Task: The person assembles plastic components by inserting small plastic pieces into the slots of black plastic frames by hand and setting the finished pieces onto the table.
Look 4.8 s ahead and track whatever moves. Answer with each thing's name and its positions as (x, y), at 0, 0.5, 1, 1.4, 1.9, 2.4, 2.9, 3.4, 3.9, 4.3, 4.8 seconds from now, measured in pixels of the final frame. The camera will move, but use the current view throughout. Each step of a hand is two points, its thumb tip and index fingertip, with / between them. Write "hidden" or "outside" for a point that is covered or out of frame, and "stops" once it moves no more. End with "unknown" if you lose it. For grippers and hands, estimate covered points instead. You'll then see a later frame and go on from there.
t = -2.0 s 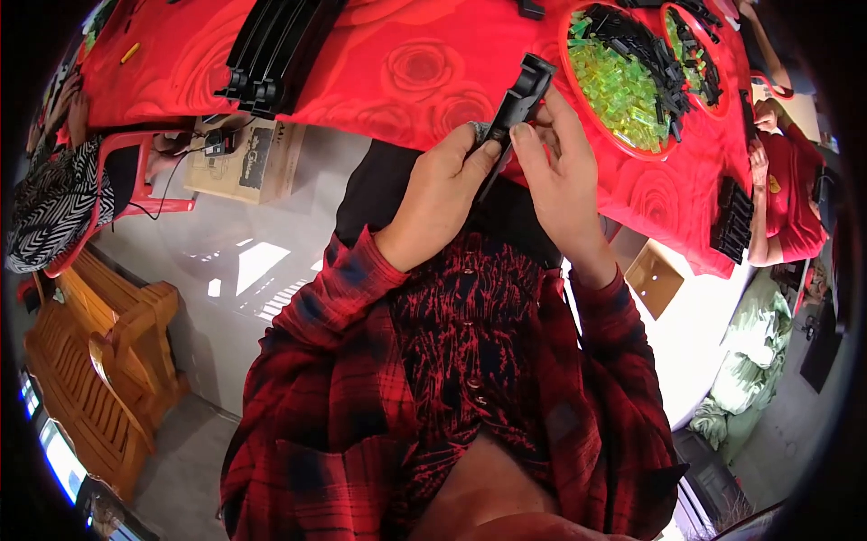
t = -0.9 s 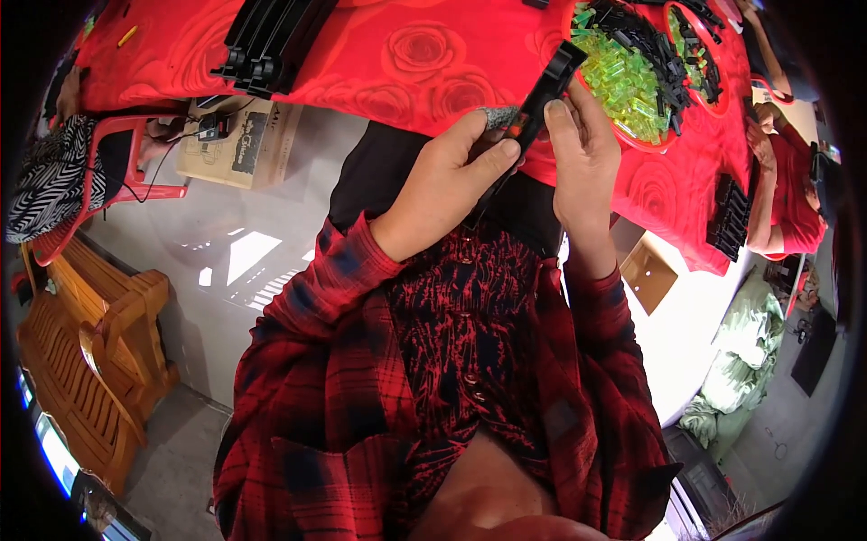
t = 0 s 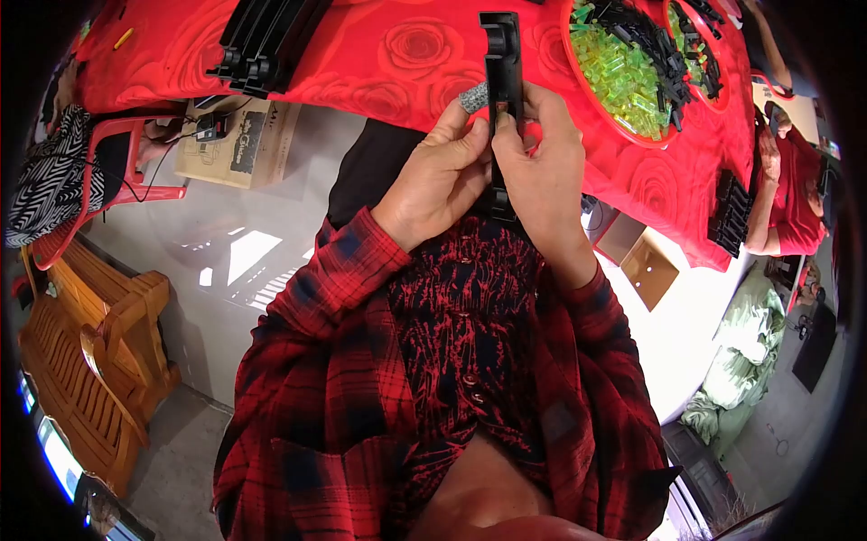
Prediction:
long black plastic frame: (504, 111) (505, 111) (502, 119) (500, 121) (495, 130) (495, 131) (476, 167) (472, 168) (481, 110) (465, 114) (475, 112)
left hand: (481, 125)/(492, 90) (487, 135)/(484, 91) (481, 117)/(490, 89) (487, 123)/(497, 94) (475, 117)/(491, 104) (470, 110)/(499, 113) (480, 126)/(501, 148) (476, 135)/(498, 163) (390, 76)/(479, 87) (411, 85)/(473, 87) (438, 88)/(485, 79)
right hand: (499, 118)/(514, 90) (497, 123)/(510, 102) (496, 119)/(503, 91) (495, 115)/(506, 94) (503, 113)/(514, 123) (570, 113)/(563, 91) (555, 164)/(520, 154) (535, 184)/(518, 164) (510, 159)/(514, 135) (481, 167)/(490, 144) (491, 132)/(499, 118)

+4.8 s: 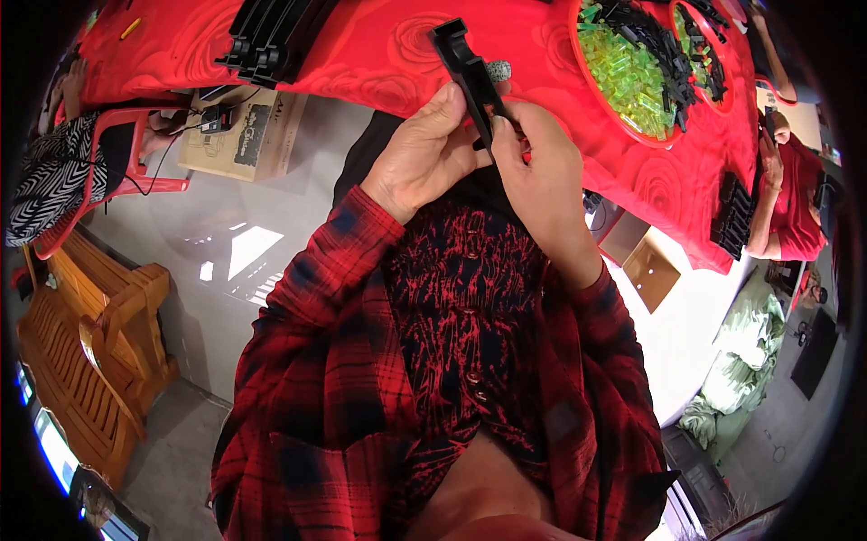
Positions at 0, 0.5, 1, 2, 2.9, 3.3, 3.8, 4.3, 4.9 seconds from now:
long black plastic frame: (484, 105) (483, 109) (481, 105) (469, 82) (473, 86) (479, 92) (480, 102) (487, 128) (486, 130)
left hand: (448, 81)/(494, 74) (449, 81)/(498, 77) (436, 68)/(486, 60) (432, 65)/(473, 57) (451, 70)/(480, 62) (442, 73)/(485, 68) (436, 63)/(477, 57) (468, 77)/(505, 92) (472, 82)/(507, 102)
right hand: (499, 125)/(507, 112) (494, 129)/(498, 115) (497, 135)/(508, 99) (468, 132)/(480, 87) (482, 128)/(485, 92) (480, 137)/(487, 99) (486, 151)/(488, 120) (526, 145)/(530, 109) (536, 146)/(536, 110)

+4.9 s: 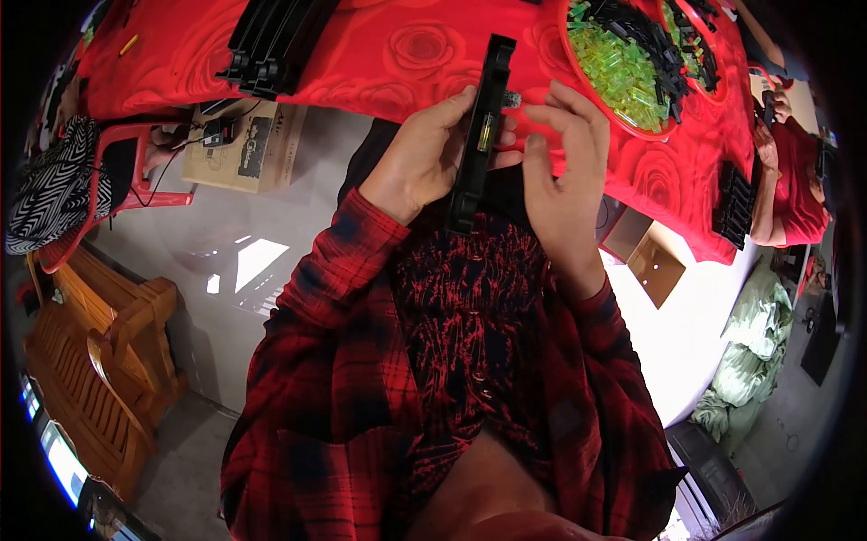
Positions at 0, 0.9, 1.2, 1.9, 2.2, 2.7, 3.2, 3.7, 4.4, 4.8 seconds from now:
long black plastic frame: (482, 133) (481, 102) (464, 112) (473, 107) (464, 98) (484, 82) (508, 57) stops
left hand: (466, 85)/(502, 104) (401, 51)/(482, 57) (401, 53)/(480, 65) (430, 59)/(496, 67) (427, 61)/(483, 65) (453, 29)/(502, 48) (485, 10)/(519, 41) (498, 19)/(519, 29) (498, 31)/(522, 35) (498, 32)/(520, 36)
right hand: (533, 145)/(530, 110) (508, 169)/(534, 154) (490, 162)/(497, 136) (506, 150)/(472, 114) (485, 145)/(471, 108) (514, 131)/(487, 101) (534, 107)/(508, 72) (604, 82)/(598, 48) (606, 38)/(608, 24) (622, 39)/(629, 35)

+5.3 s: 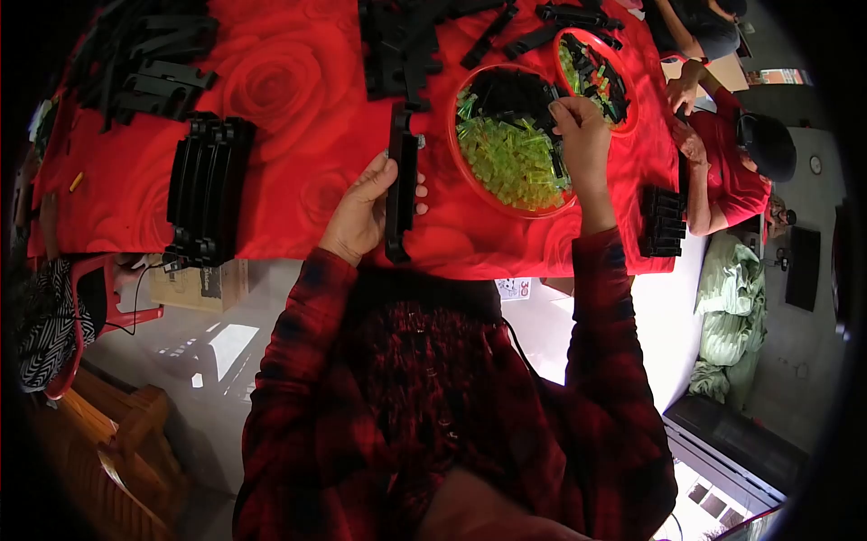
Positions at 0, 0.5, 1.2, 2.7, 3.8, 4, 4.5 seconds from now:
long black plastic frame: (401, 183) (401, 181) (401, 181) (402, 194) (398, 266) (406, 267) (410, 267)
small black plastic strip: (554, 95) (557, 96) (556, 95) (493, 156) (432, 267) (420, 278) (405, 276)
left hand: (388, 162)/(407, 153) (384, 161)/(406, 151) (387, 161)/(408, 152) (382, 168)/(419, 160) (375, 242)/(414, 239) (379, 249)/(411, 242) (384, 250)/(413, 244)
right hand: (552, 106)/(555, 106) (560, 106)/(561, 113) (551, 109)/(553, 108) (508, 143)/(500, 130) (444, 250)/(436, 231) (434, 265)/(428, 251) (410, 272)/(411, 266)

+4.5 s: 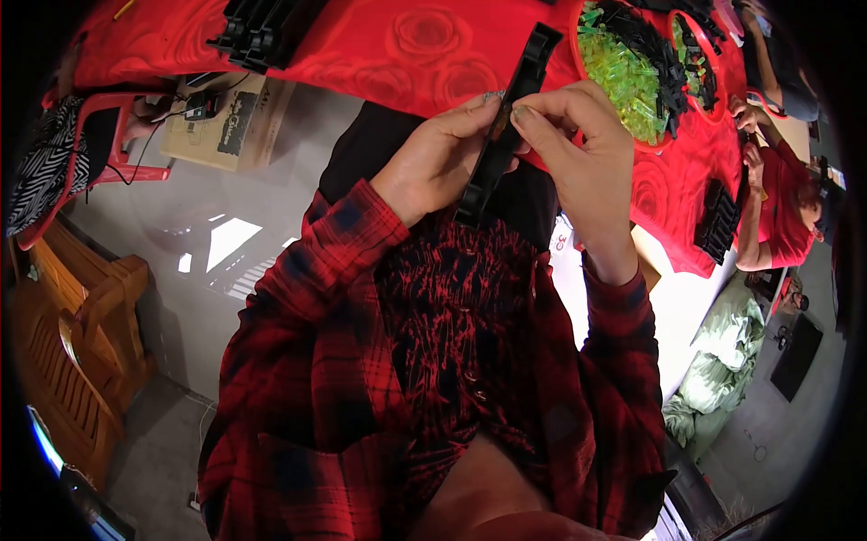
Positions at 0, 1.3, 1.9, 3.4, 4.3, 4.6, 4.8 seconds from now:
long black plastic frame: (505, 127) (508, 139) (508, 128) (518, 128) stops
left hand: (484, 97)/(517, 104) (515, 132)/(529, 129) (501, 136)/(512, 127) (507, 142)/(505, 130) (507, 144)/(493, 142) stops
right hand: (521, 115)/(524, 110) (514, 109)/(523, 115) (517, 115)/(521, 115) (545, 144)/(536, 123) (552, 144)/(538, 123) (549, 147)/(532, 126) (563, 143)/(541, 116)

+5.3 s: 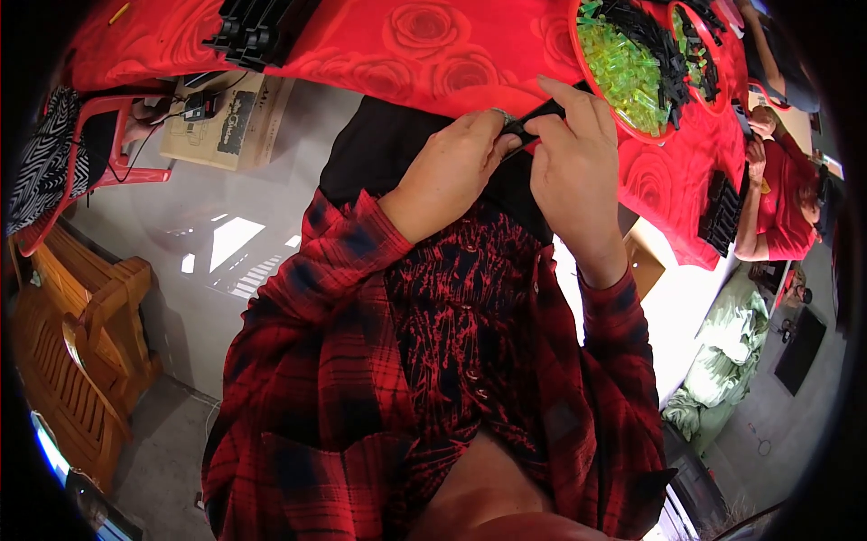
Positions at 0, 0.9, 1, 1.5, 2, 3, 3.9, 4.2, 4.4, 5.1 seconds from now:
long black plastic frame: (519, 134) (495, 123) (501, 122) (492, 121) (495, 118) (504, 120) (502, 126) (501, 118) (499, 118) (484, 106)
left hand: (510, 143)/(494, 136) (502, 135)/(483, 129) (502, 133)/(481, 128) (494, 133)/(481, 119) (497, 130)/(486, 124) (503, 127)/(480, 132) (502, 127)/(479, 127) (501, 125)/(478, 130) (497, 123)/(474, 126) (481, 119)/(465, 111)
right hand: (548, 141)/(538, 124) (508, 124)/(513, 116) (518, 117)/(522, 110) (511, 127)/(518, 118) (511, 120)/(518, 113) (559, 125)/(536, 98) (537, 136)/(513, 114) (539, 125)/(527, 102) (533, 124)/(525, 101) (503, 118)/(508, 112)

